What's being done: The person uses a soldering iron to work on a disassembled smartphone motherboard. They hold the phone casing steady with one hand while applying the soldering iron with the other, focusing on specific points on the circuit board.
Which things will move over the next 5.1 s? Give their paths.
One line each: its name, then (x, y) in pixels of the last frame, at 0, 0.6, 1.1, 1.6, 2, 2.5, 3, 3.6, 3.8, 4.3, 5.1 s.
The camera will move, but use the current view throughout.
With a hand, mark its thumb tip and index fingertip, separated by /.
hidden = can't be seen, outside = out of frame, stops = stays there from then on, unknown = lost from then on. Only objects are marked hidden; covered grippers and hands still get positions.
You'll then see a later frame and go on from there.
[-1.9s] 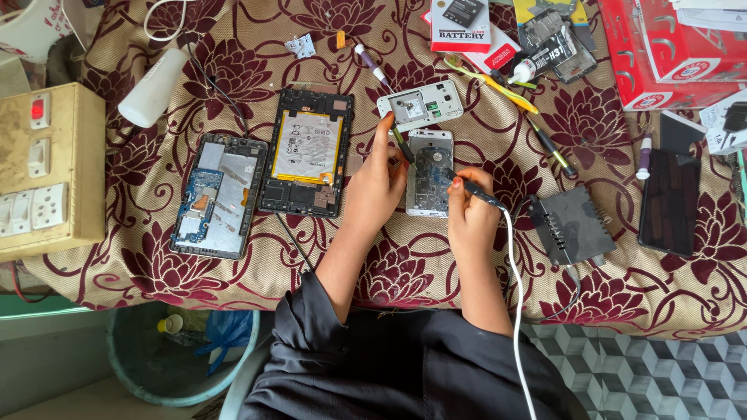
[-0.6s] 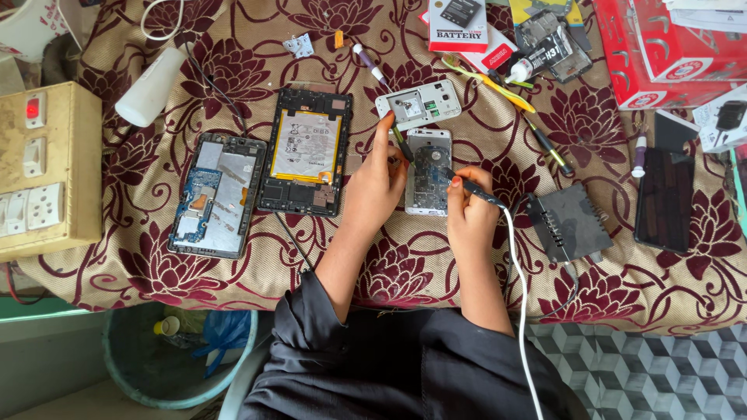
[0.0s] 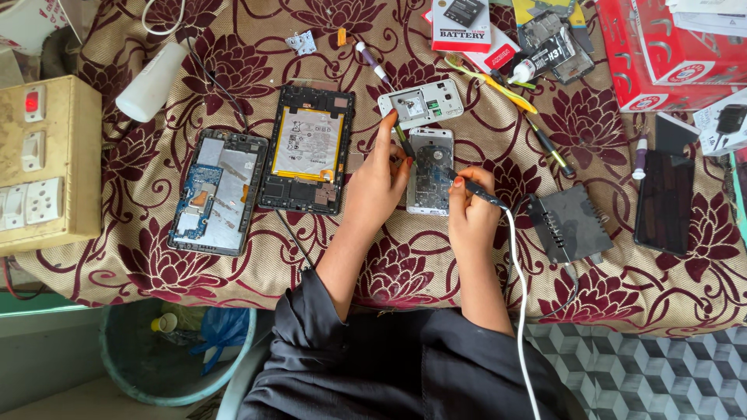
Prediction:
small green and black hand tool: (404, 141) (402, 141) (402, 142) (402, 143) (403, 143) (389, 141) stops
left hand: (407, 165)/(388, 111) (404, 166)/(385, 111) (404, 167)/(383, 110) (405, 166)/(386, 111) (403, 166)/(384, 111) (395, 156)/(373, 121) stops

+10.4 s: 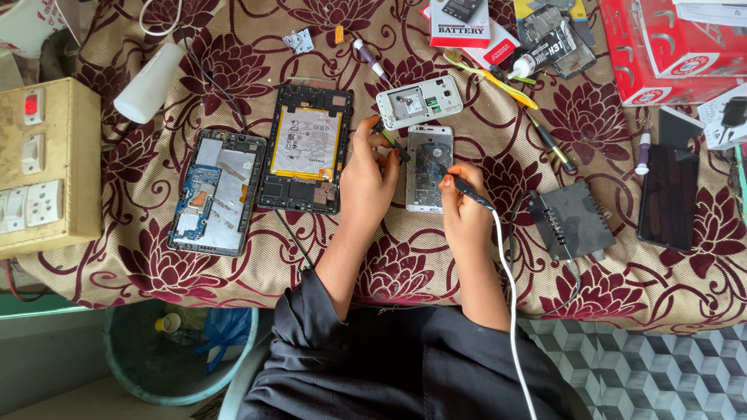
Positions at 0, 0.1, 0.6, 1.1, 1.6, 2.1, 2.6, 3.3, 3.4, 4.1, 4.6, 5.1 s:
black soldering iron with white cord: (465, 188) (465, 187) (466, 187) (471, 186) (469, 187) (472, 187) (472, 187) (476, 188) (477, 188) (485, 188) stops
right hand: (447, 179)/(450, 171) (447, 179)/(450, 171) (449, 178)/(451, 172) (453, 178)/(456, 173) (451, 178)/(454, 172) (454, 177)/(457, 172) (453, 177)/(456, 172) (456, 178)/(459, 173) (456, 178)/(459, 172) (465, 176)/(468, 175) stops

